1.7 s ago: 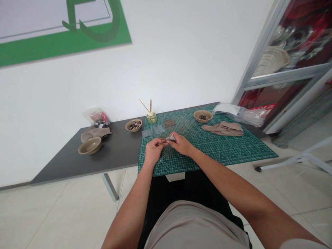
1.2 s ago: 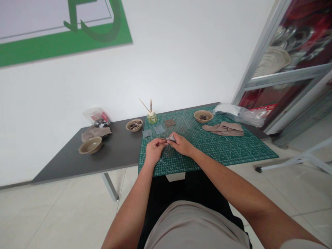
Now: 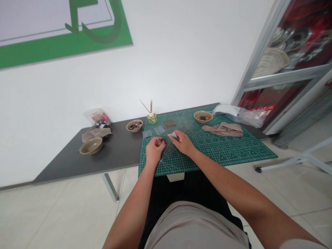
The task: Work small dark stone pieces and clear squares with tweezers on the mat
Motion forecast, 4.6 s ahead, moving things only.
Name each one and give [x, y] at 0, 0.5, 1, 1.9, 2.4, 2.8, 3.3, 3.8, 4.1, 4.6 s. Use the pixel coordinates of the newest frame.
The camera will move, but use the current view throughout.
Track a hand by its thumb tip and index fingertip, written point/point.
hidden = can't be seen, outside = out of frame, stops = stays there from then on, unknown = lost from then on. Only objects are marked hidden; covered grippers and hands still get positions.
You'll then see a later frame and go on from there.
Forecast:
left hand: [165, 142]/[164, 140] [165, 142]/[164, 139] [164, 142]/[164, 141] [164, 142]/[164, 141] [164, 141]/[161, 138] [165, 142]/[164, 139] [166, 142]/[164, 143] [165, 143]/[163, 145] [166, 143]/[163, 144] [165, 143]/[162, 146]
right hand: [171, 137]/[172, 138] [169, 141]/[164, 139] [169, 143]/[162, 139] [169, 144]/[161, 139] [171, 141]/[165, 135] [171, 140]/[166, 133] [170, 143]/[163, 137] [168, 145]/[161, 140] stops

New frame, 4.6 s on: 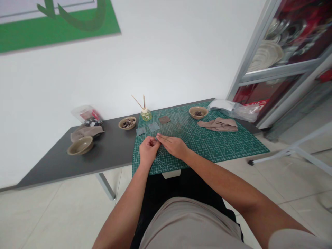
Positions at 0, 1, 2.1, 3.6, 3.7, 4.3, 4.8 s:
left hand: [159, 141]/[156, 144] [159, 141]/[157, 143] [157, 137]/[155, 135] [163, 142]/[165, 139] [163, 143]/[165, 140] [165, 143]/[164, 141] [164, 143]/[164, 138]
right hand: [163, 142]/[155, 137] [163, 143]/[155, 137] [166, 134]/[165, 126] [165, 139]/[167, 137] [166, 140]/[166, 138] [167, 142]/[167, 142] [167, 142]/[168, 143]

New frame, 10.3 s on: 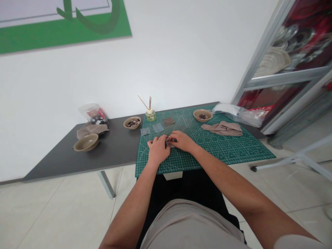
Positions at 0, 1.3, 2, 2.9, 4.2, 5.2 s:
grey sandpaper square: [169, 140] [171, 132] [181, 119] stops
brown sandpaper square: [169, 122] [169, 122] [169, 122] [167, 122] [170, 137] [163, 137]
left hand: [167, 145]/[169, 139] [160, 138]/[160, 138] [161, 138]/[161, 139] [162, 139]/[160, 139] [164, 141]/[166, 138] [164, 141]/[163, 144]
right hand: [170, 142]/[171, 143] [173, 134]/[173, 135] [180, 122]/[182, 121] [166, 125]/[169, 124] [168, 138]/[167, 136] [167, 142]/[161, 138]

